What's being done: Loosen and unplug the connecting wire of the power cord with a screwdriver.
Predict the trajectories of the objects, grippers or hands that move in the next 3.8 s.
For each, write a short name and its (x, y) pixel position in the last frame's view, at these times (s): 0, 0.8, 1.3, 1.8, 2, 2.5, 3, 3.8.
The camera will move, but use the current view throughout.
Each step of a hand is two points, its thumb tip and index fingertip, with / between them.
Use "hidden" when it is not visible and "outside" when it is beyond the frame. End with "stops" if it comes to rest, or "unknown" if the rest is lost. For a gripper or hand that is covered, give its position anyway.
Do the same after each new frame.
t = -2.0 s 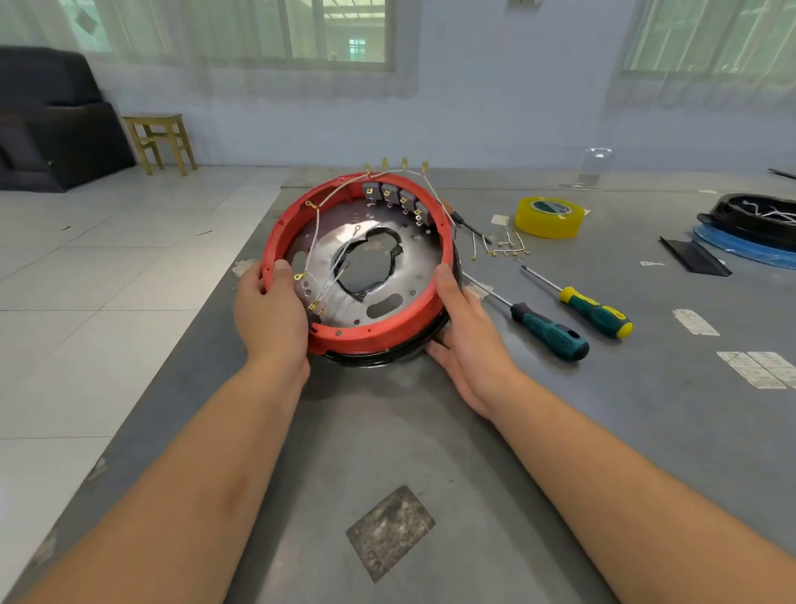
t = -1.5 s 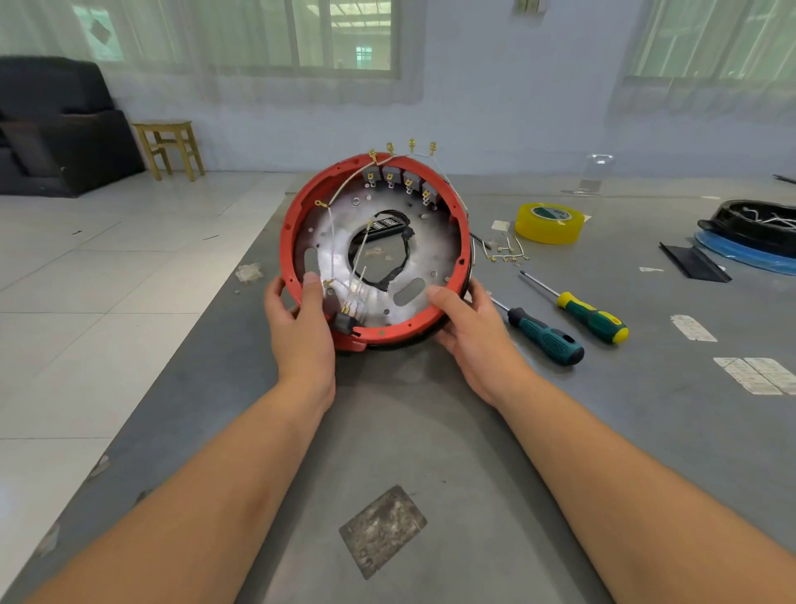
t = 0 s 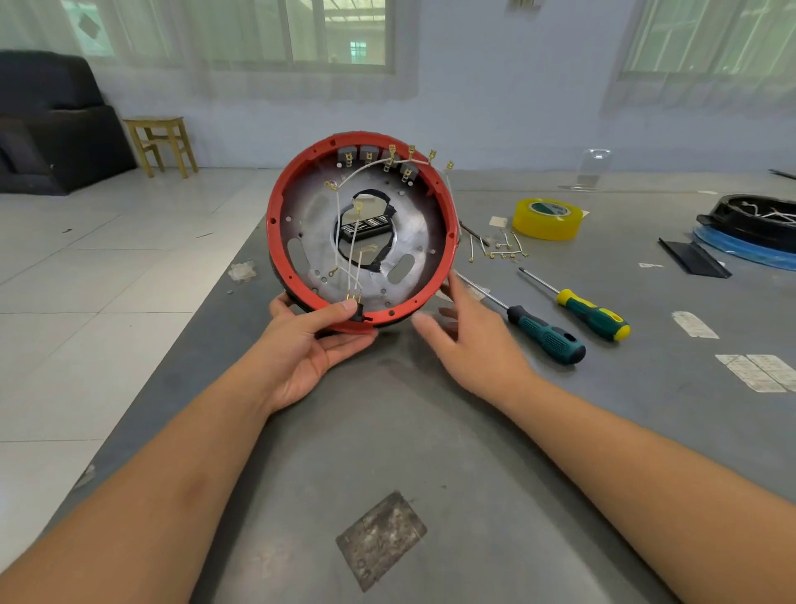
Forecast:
red round cooker base: (362, 232) (353, 231) (348, 232) (349, 228) (353, 228) (354, 228) (363, 227) (344, 224)
teal-handled screwdriver: (521, 318) (514, 304) (509, 295) (482, 317) (477, 317) (474, 327) (473, 332) (451, 343)
long white wire with brass terminals: (393, 159) (398, 173) (396, 179) (397, 178) (406, 184) (407, 199) (428, 219) (402, 200)
short white wire: (358, 274) (346, 266) (339, 264) (335, 273) (339, 273) (341, 277) (347, 280) (337, 273)
left hand: (359, 313)/(321, 287) (343, 295)/(317, 282) (333, 293)/(319, 275) (325, 301)/(326, 283) (329, 304)/(319, 280) (326, 307)/(320, 286) (331, 309)/(327, 284) (324, 305)/(321, 288)
right hand: (413, 317)/(430, 271) (512, 306)/(500, 300) (492, 300)/(489, 291) (473, 324)/(460, 311) (469, 323)/(460, 308) (473, 323)/(454, 310) (478, 320)/(457, 311) (459, 342)/(440, 324)

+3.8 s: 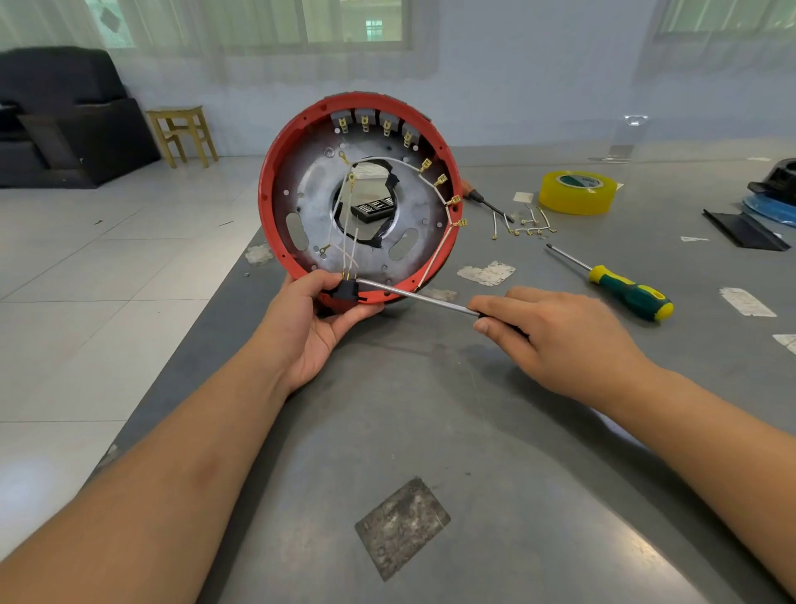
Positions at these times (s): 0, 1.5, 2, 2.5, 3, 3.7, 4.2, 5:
red round cooker base: (359, 199) (360, 202) (367, 204) (355, 203) (342, 202) (338, 199) (343, 201) (377, 202)
teal-handled screwdriver: (479, 313) (483, 313) (491, 311) (480, 319) (467, 326) (476, 318) (559, 284) (573, 306)
long white wire with brass terminals: (420, 172) (432, 176) (442, 184) (431, 176) (419, 171) (419, 172) (417, 176) (464, 200)
short white wire: (353, 252) (357, 252) (363, 255) (355, 252) (347, 247) (345, 247) (345, 247) (375, 252)
left hand: (341, 285)/(337, 268) (342, 290)/(341, 269) (348, 291)/(344, 267) (341, 288)/(338, 270) (339, 286)/(333, 268) (337, 280)/(328, 265) (336, 271)/(320, 259) (358, 274)/(330, 255)
right hand: (483, 321)/(463, 303) (487, 313)/(469, 304) (496, 311)/(481, 301) (482, 322)/(469, 309) (470, 330)/(457, 311) (483, 319)/(474, 310) (555, 290)/(562, 282) (475, 259)/(511, 231)

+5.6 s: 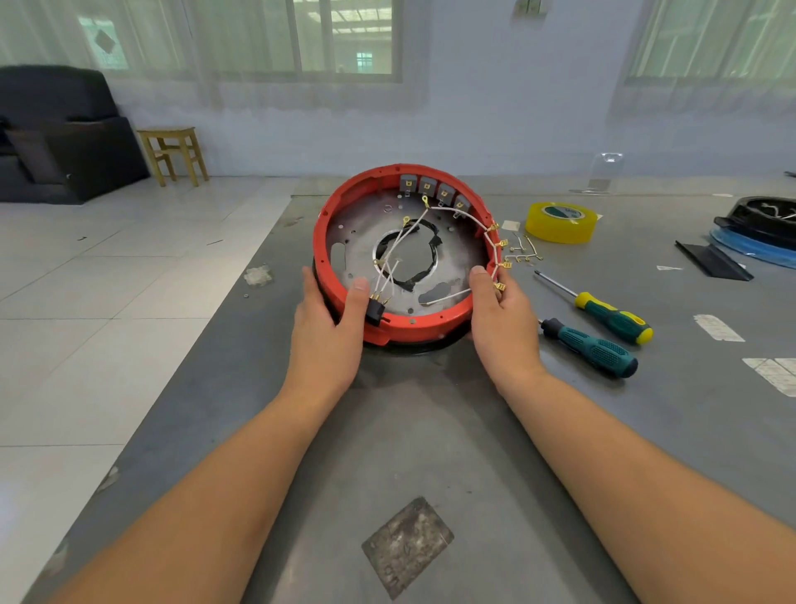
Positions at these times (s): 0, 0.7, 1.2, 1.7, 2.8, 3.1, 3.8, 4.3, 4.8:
red round cooker base: (404, 258) (401, 328) stops
long white wire with brass terminals: (484, 228) (459, 270) (459, 266) (459, 232) (508, 223) (497, 217) (483, 291) (478, 297) (474, 274)
short white wire: (388, 278) (389, 316) hidden hidden hidden hidden hidden hidden hidden
left hand: (361, 278)/(335, 266) (356, 314)/(372, 324) (376, 300)/(373, 323) (354, 261)/(349, 287) (399, 265)/(399, 290) (431, 248)/(441, 275) (405, 264)/(413, 283) (426, 290)/(431, 290) (415, 272)/(413, 274)
right hand: (480, 267)/(466, 286) (475, 297)/(494, 337) (472, 288)/(472, 290) (459, 268)/(454, 280) (472, 260)/(481, 259) (436, 266)/(450, 265) (498, 263)/(490, 267) (475, 275)/(472, 276) (471, 266)/(464, 274)

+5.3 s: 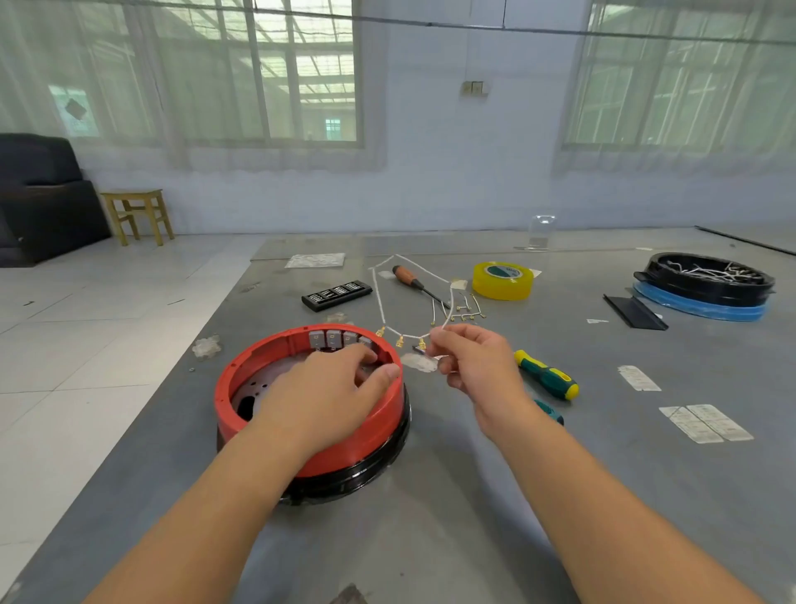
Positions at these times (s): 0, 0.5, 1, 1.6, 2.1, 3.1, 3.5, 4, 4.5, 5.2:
red round cooker base: (313, 408) (315, 391) (314, 388) (314, 388) (314, 388) (314, 389) (321, 379) (336, 328) (336, 300) (347, 305)
long white wire with brass terminals: (445, 321) (495, 294) (469, 305) (467, 308) (478, 310) stops
short white wire: hidden (300, 384) (294, 387) (294, 387) (294, 387) (300, 380) (309, 372) (333, 355) (334, 352) (341, 342)
left hand: (397, 363)/(380, 365) (405, 379)/(380, 383) (402, 374)/(378, 380) (397, 377)/(371, 383) (398, 375)/(371, 383) (207, 345)/(215, 347) (244, 348)/(258, 356) (289, 336)/(241, 308) (294, 343)/(253, 312) (328, 370)/(316, 350)
right hand: (431, 336)/(428, 340) (511, 311)/(508, 313) (487, 324)/(500, 323) (451, 326)/(457, 323) (457, 330)/(470, 315) (391, 357)/(402, 358) (388, 353)/(385, 372) (394, 335)/(416, 303) (386, 361)/(434, 291) (397, 343)/(432, 304)

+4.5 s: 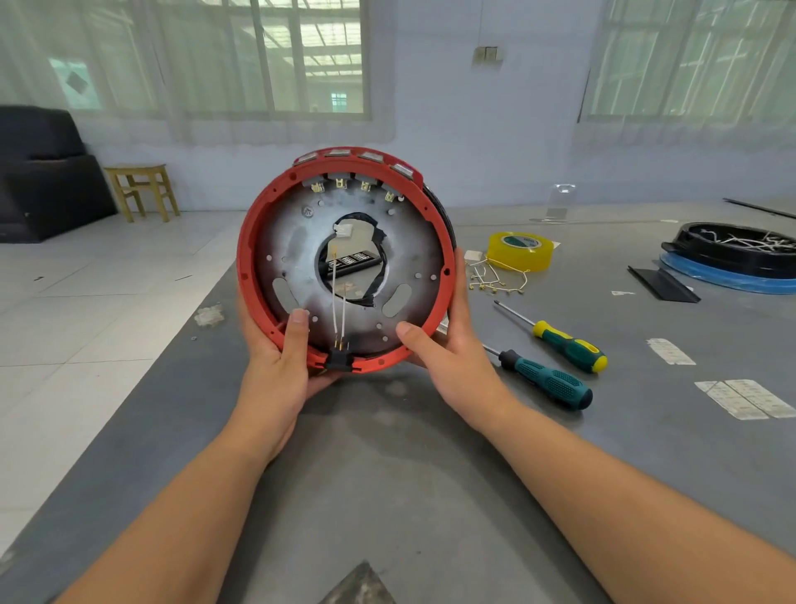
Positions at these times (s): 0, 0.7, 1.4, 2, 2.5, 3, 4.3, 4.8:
red round cooker base: (346, 260) (358, 267) (328, 265) (308, 261) (333, 262) (340, 262) (330, 261) (355, 263)
teal-handled screwdriver: (511, 361) (511, 361) (502, 357) (471, 333) (461, 344) (459, 345) (450, 353) (460, 339)
short white wire: (343, 316) (351, 307) (332, 311) (317, 307) (333, 312) (339, 316) (331, 312) (347, 320)
left hand: (300, 306)/(256, 273) (337, 335)/(324, 317) (320, 346)/(315, 324) (306, 345)/(297, 320) (317, 349)/(278, 313) (322, 351)/(284, 311) (319, 351)/(306, 325) (329, 360)/(317, 319)
right hand: (400, 327)/(454, 250) (412, 307)/(450, 266) (504, 359)/(509, 358) (464, 340)/(466, 335) (465, 345)/(459, 335) (463, 347)/(460, 336) (457, 358)/(452, 346) (473, 338)/(463, 331)

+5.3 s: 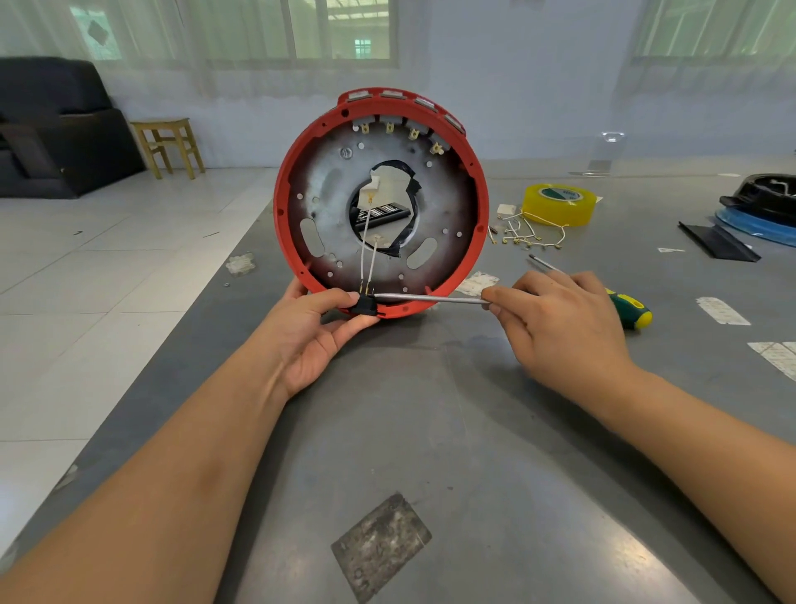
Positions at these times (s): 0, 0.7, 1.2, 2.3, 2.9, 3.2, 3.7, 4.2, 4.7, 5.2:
red round cooker base: (381, 204) (356, 198) (358, 201) (371, 206) (376, 207) (376, 206) (347, 205) stops
teal-handled screwdriver: (489, 301) (472, 315) (489, 302) (484, 323) stops
short white wire: (373, 264) (358, 255) (366, 260) (374, 261) (380, 267) (386, 259) (521, 223) (451, 265) (451, 265) (448, 249)
left hand: (359, 304)/(346, 270) (350, 297)/(333, 267) (350, 295)/(327, 263) (358, 291)/(323, 260) (363, 289)/(323, 258) (362, 285)/(322, 258) (349, 276)/(302, 260) (350, 275)/(310, 257) stops
right hand: (498, 302)/(489, 295) (481, 314)/(468, 309) (499, 305)/(489, 305) (416, 249)/(413, 252) (377, 240)/(370, 242) (380, 227)/(377, 229) (522, 207)/(525, 208) (449, 248)/(454, 242) (467, 261)/(456, 259) (443, 274)/(444, 272)

